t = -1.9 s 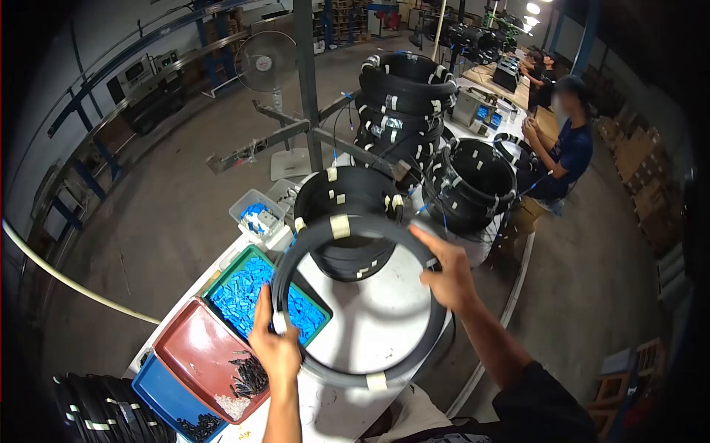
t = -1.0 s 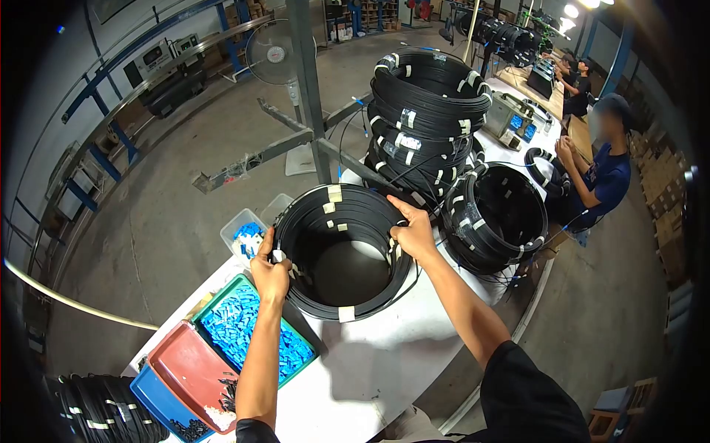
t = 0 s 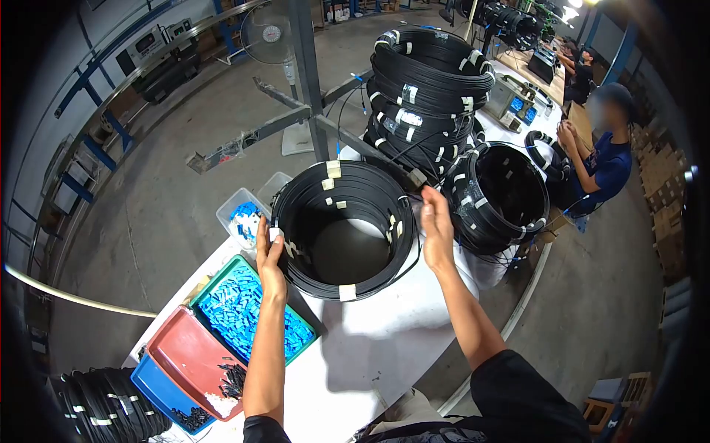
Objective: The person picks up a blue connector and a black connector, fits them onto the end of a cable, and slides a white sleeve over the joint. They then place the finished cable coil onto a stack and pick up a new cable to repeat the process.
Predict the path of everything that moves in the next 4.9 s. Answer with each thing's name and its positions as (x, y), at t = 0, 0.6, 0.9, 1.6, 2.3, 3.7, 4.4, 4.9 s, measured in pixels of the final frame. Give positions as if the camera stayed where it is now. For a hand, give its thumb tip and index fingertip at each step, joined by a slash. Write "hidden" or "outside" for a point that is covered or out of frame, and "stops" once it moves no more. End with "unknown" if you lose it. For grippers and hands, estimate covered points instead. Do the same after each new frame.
left hand: (279, 236)/(264, 216) (268, 235)/(269, 216) (264, 244)/(267, 224) (217, 436)/(221, 425) unknown
right hand: (427, 204)/(428, 187) (403, 211)/(411, 192) (407, 206)/(411, 190) (250, 436)/(245, 432) unknown

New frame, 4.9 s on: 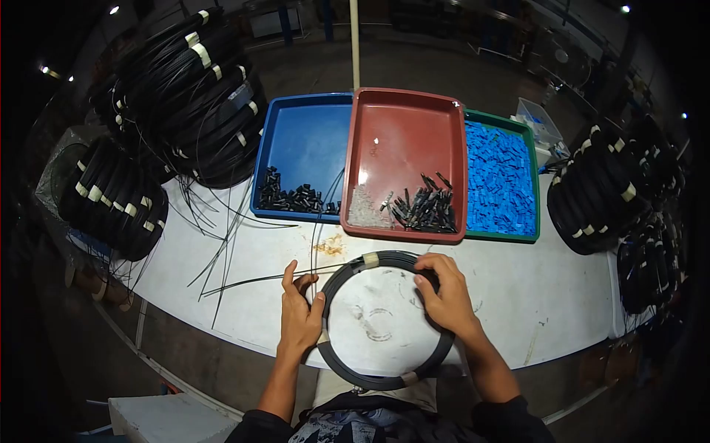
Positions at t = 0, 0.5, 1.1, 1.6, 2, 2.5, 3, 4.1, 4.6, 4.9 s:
taped black cable coil: (385, 319) (377, 311) (375, 306) (378, 306) (377, 304) (378, 304) (377, 311) (392, 313) stops
left hand: (319, 295)/(293, 262) (312, 288)/(306, 280) (291, 295)/(287, 288) (307, 286)/(307, 278) (303, 288)/(305, 282) (332, 304)/(315, 280) (334, 285)/(347, 254) (358, 280)/(371, 257) (376, 264)/(400, 245) (386, 269)/(388, 245)
right hand: (420, 278)/(422, 264) (313, 270)/(314, 260) (322, 237)/(322, 240) (325, 242)/(324, 240) (313, 260)/(311, 253) (316, 258)/(322, 250) (347, 240)/(350, 236) (405, 193)/(399, 185) (383, 194)/(384, 190) (411, 232)/(412, 230)

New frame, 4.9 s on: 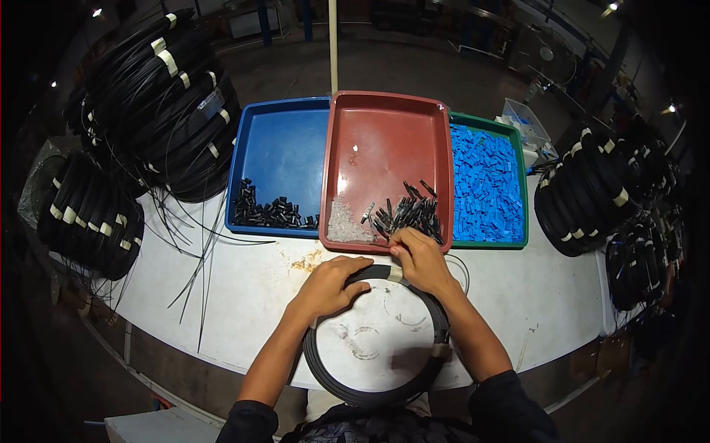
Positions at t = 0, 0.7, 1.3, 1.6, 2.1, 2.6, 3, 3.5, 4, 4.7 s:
taped black cable coil: (376, 334) (357, 332) (340, 322) (341, 323) (343, 322) (344, 323) (345, 322) (348, 325) (364, 334) (356, 329)
left hand: (369, 287)/(371, 262) (345, 289)/(353, 271) (258, 222)/(257, 217) (244, 195)/(251, 184) (266, 211)/(272, 201) (250, 190)/(257, 181) (252, 205)/(264, 198) (253, 209)/(262, 204) (249, 210)/(250, 203) (263, 204)/(270, 188)
right hand: (394, 248)/(396, 245) (323, 234)/(324, 233) (324, 249)/(318, 245) (325, 250)/(318, 246) (322, 257)/(317, 250) (321, 259)/(317, 251) (321, 261)/(316, 252) (324, 267)/(315, 255) (322, 271)/(323, 268) (323, 272)/(321, 269)

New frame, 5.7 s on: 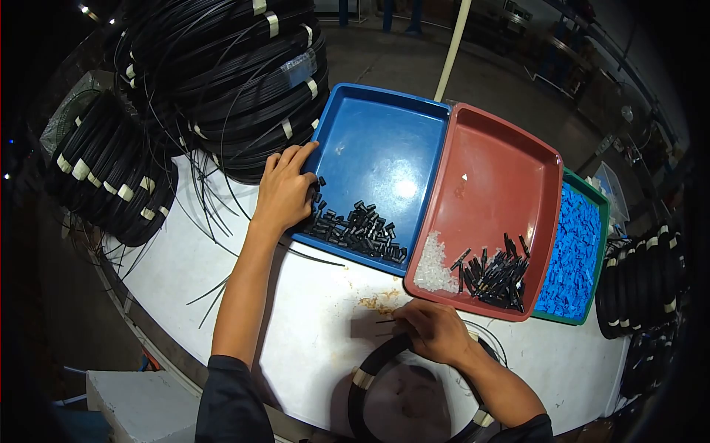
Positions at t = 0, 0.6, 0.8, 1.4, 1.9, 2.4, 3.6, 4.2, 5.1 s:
taped black cable coil: (422, 393) (428, 398) (436, 405) (439, 407) (442, 409) (433, 408) (428, 390) (437, 417) (450, 412)
small black connector cap: hidden (357, 209) (397, 244) (486, 322) (481, 330) (442, 304) hidden hidden hidden
small black connector cap: hidden hidden hidden hidden hidden hidden (329, 208) (434, 274) (481, 324)
left hand: (306, 194)/(314, 181) (352, 214)/(352, 204) (397, 246)/(391, 236) (480, 328)/(483, 317) (474, 336)/(477, 326) (436, 308)/(437, 299) (321, 212)/(326, 204) (430, 280)/(426, 269) (475, 331)/(481, 319)
right hand: (405, 327)/(398, 317) (403, 325)/(404, 321) (420, 334)/(421, 330) (507, 333)/(506, 332) (500, 339)/(502, 337) (493, 343)/(494, 342) (436, 330)/(436, 327) (476, 332)/(477, 330) (507, 340)/(509, 338)

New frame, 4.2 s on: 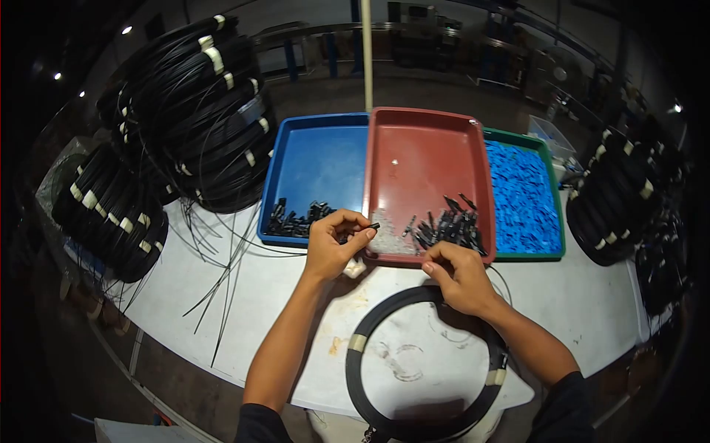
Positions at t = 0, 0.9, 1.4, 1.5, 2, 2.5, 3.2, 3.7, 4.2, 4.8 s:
taped black cable coil: (426, 364) (442, 361) (441, 359) (442, 358) (442, 359) (441, 361) (444, 363) (443, 361) (448, 354) (445, 338)
small black connector cap: (374, 226) (437, 265) (444, 270) (444, 270) (450, 276) (454, 278) (453, 285) hidden hidden hidden
long black connector body: hidden hidden hidden hidden hidden hidden hidden hidden (431, 218) (441, 202)
left hand: (372, 231)/(366, 224) (434, 272)/(435, 260) (438, 277)/(438, 265) (439, 276)/(438, 265) (443, 282)/(445, 272) (441, 281)/(442, 275) (444, 288)/(446, 282) (432, 250)/(433, 244) (435, 221)/(423, 219) (442, 203)/(440, 207)
right hand: (428, 264)/(430, 264) (470, 273)/(472, 270) (468, 274)/(469, 272) (469, 275)/(470, 272) (468, 278)/(469, 277) (461, 283)/(464, 276) (457, 289)/(457, 282) stops

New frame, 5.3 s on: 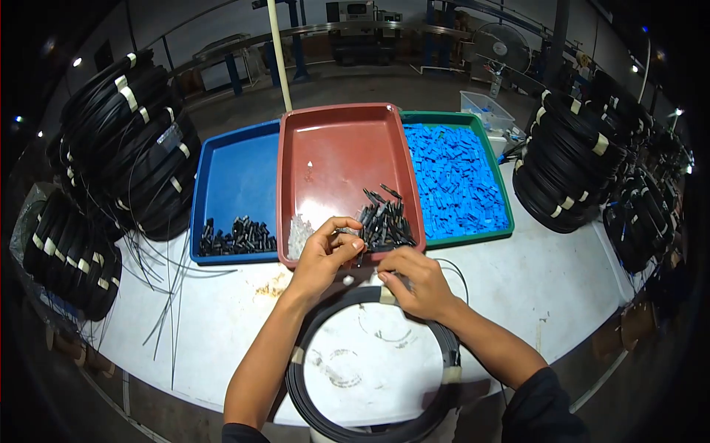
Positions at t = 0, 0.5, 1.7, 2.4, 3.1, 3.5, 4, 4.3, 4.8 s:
long black connector body: (353, 234) (363, 259) (360, 264) (363, 270) stops
left hand: (362, 240)/(358, 226) (368, 262)/(369, 253) (362, 273)/(361, 258) (364, 277)/(365, 264) (367, 281)/(369, 267) (369, 282)/(372, 271) (365, 276)/(366, 266) (370, 281)/(371, 273) (369, 276)/(370, 267)

